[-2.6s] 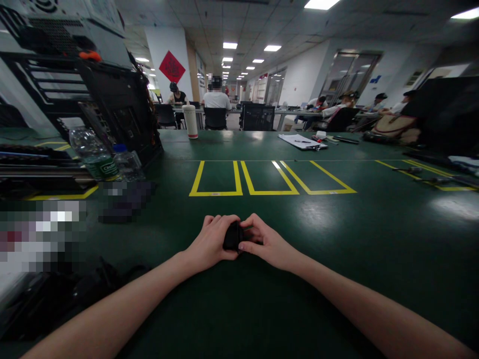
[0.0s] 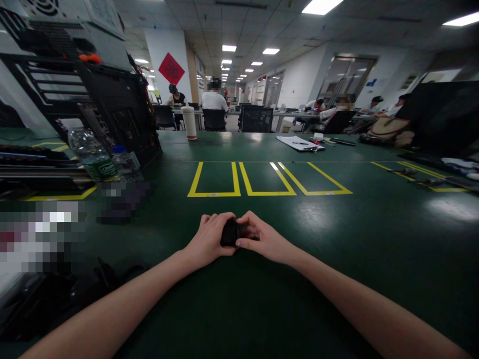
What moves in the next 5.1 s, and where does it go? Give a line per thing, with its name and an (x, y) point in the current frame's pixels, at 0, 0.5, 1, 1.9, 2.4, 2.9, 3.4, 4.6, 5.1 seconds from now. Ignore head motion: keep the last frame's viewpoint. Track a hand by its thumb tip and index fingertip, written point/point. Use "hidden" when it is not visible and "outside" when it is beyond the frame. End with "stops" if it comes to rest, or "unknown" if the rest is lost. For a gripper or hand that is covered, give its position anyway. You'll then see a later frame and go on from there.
right hand: (239, 244)/(236, 228) (239, 232)/(235, 225) (239, 234)/(236, 224) (238, 233)/(236, 225) (239, 233)/(238, 226) (240, 231)/(238, 227) (239, 241)/(237, 227) (239, 238)/(238, 226) (239, 245)/(237, 227)

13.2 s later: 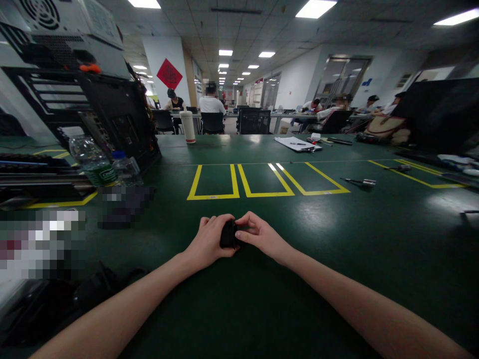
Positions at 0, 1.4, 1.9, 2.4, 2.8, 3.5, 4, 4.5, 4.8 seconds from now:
right hand: (239, 235)/(238, 227) (239, 234)/(239, 224) (234, 231)/(231, 228) (234, 241)/(234, 230) (236, 235)/(236, 230) (236, 235)/(235, 229) (237, 233)/(235, 230) (237, 245)/(234, 230) (237, 236)/(235, 229)

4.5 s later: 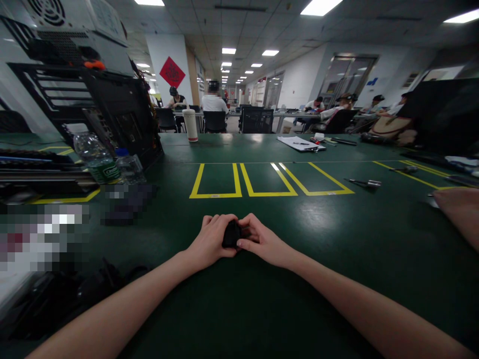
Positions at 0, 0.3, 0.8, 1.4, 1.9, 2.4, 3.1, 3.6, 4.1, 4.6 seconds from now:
right hand: (240, 244)/(237, 230) (240, 235)/(238, 229) (240, 241)/(238, 230) (240, 241)/(238, 230) (240, 242)/(237, 229) (240, 236)/(237, 226) (239, 243)/(238, 230) (240, 237)/(238, 227) stops

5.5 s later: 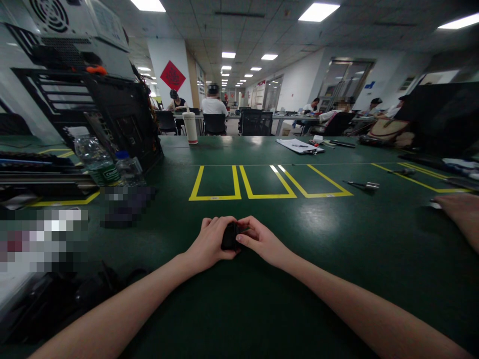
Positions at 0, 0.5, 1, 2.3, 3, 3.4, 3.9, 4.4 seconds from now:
right hand: (240, 238)/(238, 228) (239, 237)/(237, 229) (240, 236)/(238, 231) (240, 237)/(238, 229) (239, 238)/(237, 228) (239, 240)/(238, 232) (239, 248)/(239, 231) (240, 240)/(238, 231)

